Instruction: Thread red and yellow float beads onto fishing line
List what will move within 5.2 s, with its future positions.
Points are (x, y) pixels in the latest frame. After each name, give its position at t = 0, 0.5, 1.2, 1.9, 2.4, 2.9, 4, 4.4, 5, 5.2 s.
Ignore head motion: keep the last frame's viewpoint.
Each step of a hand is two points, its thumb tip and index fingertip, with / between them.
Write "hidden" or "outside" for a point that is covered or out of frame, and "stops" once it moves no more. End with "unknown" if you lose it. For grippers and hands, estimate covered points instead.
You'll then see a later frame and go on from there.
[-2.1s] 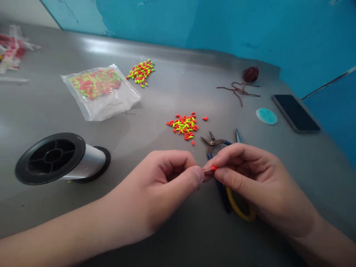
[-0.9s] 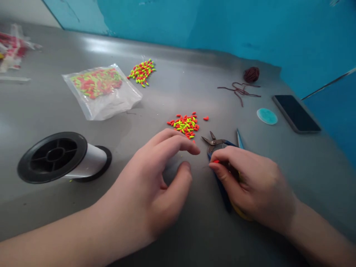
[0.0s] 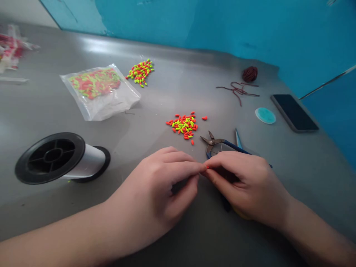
red float bead: (207, 168) (207, 168) (207, 169) (205, 169) (203, 169) hidden (204, 170) (194, 166) (192, 148) (192, 147)
clear fishing line with beads: hidden hidden hidden hidden hidden hidden (197, 171) (188, 166) (189, 151) (189, 151)
blue-handled pliers: (216, 145) (216, 145) (216, 145) (216, 145) (216, 145) (216, 145) (216, 145) (216, 145) (227, 149) (234, 151)
left hand: (195, 176)/(214, 178) (195, 175)/(214, 177) (196, 177)/(213, 180) (196, 175)/(212, 179) (195, 176)/(205, 185) (197, 178)/(200, 188) (202, 177)/(204, 168) (191, 163)/(196, 163) (195, 151)/(194, 146) (196, 149)/(196, 148)
right hand: (207, 167)/(204, 175) (209, 167)/(205, 176) (209, 168)/(205, 177) (208, 168)/(205, 176) (206, 169)/(202, 177) (204, 171)/(207, 182) (203, 171)/(203, 166) (204, 167)/(220, 134) (225, 164)/(223, 131) (235, 157)/(227, 133)

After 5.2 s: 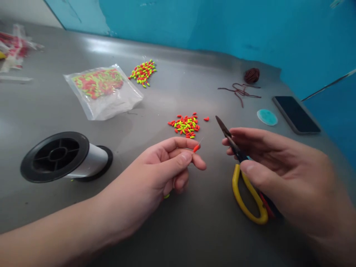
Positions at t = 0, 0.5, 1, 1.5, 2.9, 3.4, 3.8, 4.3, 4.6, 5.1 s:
red float bead: (196, 148) (197, 145) (211, 163) (207, 161) hidden hidden hidden hidden hidden hidden
clear fishing line with beads: (193, 151) (194, 148) (215, 160) (211, 158) hidden (209, 164) (213, 165) (210, 165) (214, 164) (214, 161)
blue-handled pliers: (238, 152) (240, 168) (235, 188) (235, 189) (225, 185) (229, 183) (233, 184) (230, 182) (236, 182) (249, 158)
left hand: (200, 150)/(200, 148) (199, 147)/(200, 147) (217, 167)/(217, 167) (210, 162)/(215, 165) (217, 165)/(208, 202) (212, 167)/(204, 198) (218, 165)/(204, 200) (209, 172)/(193, 198) (218, 166)/(205, 199) (203, 181)/(189, 201)
right hand: (238, 158)/(230, 134) (222, 170)/(212, 169) (228, 203)/(209, 194) (218, 202)/(196, 182) (205, 183)/(210, 204) (206, 182)/(205, 195) (210, 179)/(209, 193) (211, 180)/(209, 192) (217, 177)/(224, 198) (233, 156)/(239, 178)

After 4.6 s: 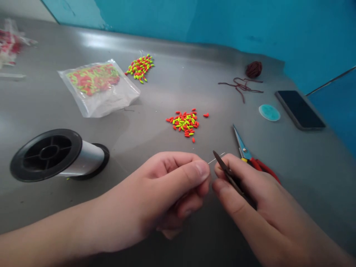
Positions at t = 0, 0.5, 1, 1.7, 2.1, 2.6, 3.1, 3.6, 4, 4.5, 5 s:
clear fishing line with beads: (211, 162) (211, 159) (208, 150) (203, 156) (208, 163) (206, 166) (207, 161) (202, 157) (204, 154) (205, 161) (205, 168)
blue-handled pliers: (234, 180) (248, 156) (243, 156) (231, 188) (227, 191) (226, 187) (235, 173) (232, 181) (230, 185) (228, 189) (229, 189)
left hand: (214, 164)/(200, 199) (199, 180)/(185, 201) (196, 161)/(187, 186) (196, 168)/(204, 190) (201, 181)/(204, 197) (204, 177)/(200, 202) (201, 174)/(193, 198) (198, 168)/(193, 191) (197, 169)/(202, 187) (199, 176)/(205, 190) (201, 178)/(205, 192)
right hand: (214, 175)/(221, 197) (231, 153)/(237, 177) (223, 153)/(223, 170) (215, 198)/(196, 182) (209, 201)/(205, 209) (208, 192)/(219, 208) (212, 169)/(223, 196) (209, 179)/(225, 204) (205, 189)/(219, 207) (204, 201)/(209, 208) (206, 195)/(210, 208)

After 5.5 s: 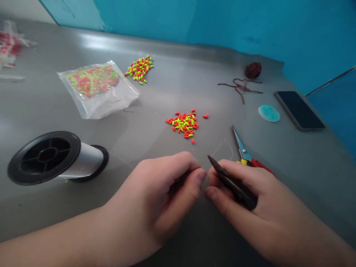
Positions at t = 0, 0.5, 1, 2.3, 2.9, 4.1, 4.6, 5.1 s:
clear fishing line with beads: (208, 165) (208, 162) (206, 158) (195, 158) (189, 150) (200, 158) (201, 159) (207, 147)
blue-handled pliers: (230, 182) (235, 178) (236, 175) (238, 172) (230, 186) (221, 186) (221, 185) (235, 164)
left hand: (197, 175)/(193, 193) (194, 173)/(189, 189) (193, 171)/(187, 185) (186, 170)/(179, 189) (185, 162)/(181, 183) (192, 174)/(192, 186) (191, 173)/(188, 187) (188, 162)/(181, 179)
right hand: (203, 186)/(210, 193) (212, 181)/(216, 193) (214, 180)/(217, 191) (209, 172)/(217, 184) (214, 192)/(212, 199) (199, 189)/(202, 203) (199, 186)/(204, 202) (211, 158)/(223, 184)

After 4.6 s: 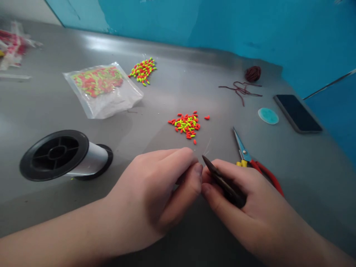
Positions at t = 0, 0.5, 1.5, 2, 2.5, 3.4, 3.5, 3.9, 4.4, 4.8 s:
red float bead: hidden hidden (181, 184) (175, 160) hidden hidden hidden hidden hidden hidden
clear fishing line with beads: (204, 159) (210, 147) (174, 179) (167, 165) (165, 196) (190, 166) (192, 163) (200, 154) stops
blue-handled pliers: (224, 182) (237, 162) (217, 199) (254, 171) (298, 139) (237, 152) stops
yellow float bead: hidden hidden hidden hidden hidden hidden hidden (207, 146) (218, 146) (221, 149)
left hand: (196, 171)/(192, 185) (192, 161)/(185, 177) (200, 138)/(208, 150) (169, 102)/(183, 136) (188, 150)/(196, 163) (202, 149)/(196, 168) (206, 157)/(198, 173) (204, 160)/(195, 174) (207, 167)/(197, 176) (205, 164)/(195, 177)
right hand: (202, 184)/(207, 199) (214, 157)/(225, 182) (198, 201)/(212, 221) unknown

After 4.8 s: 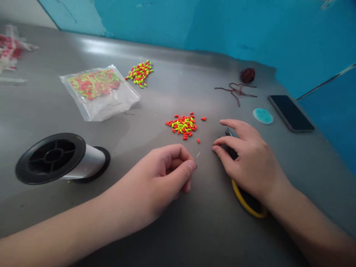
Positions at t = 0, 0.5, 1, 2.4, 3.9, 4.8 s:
clear fishing line with beads: (197, 156) (197, 157) (203, 167) (203, 179) (211, 180) (194, 177)
yellow float bead: (217, 149) (222, 152) (216, 158) (208, 176) (225, 172) (207, 164)
left hand: (201, 164)/(192, 177) (202, 165)/(192, 176) (206, 175)/(189, 188) (204, 186)/(189, 201) (205, 175)/(199, 205) (186, 167)/(195, 172)
right hand: (218, 144)/(214, 146) (224, 151)/(220, 152) (221, 157)/(217, 162) (195, 182)/(195, 168) (211, 179)/(216, 175) (205, 164)/(202, 170)

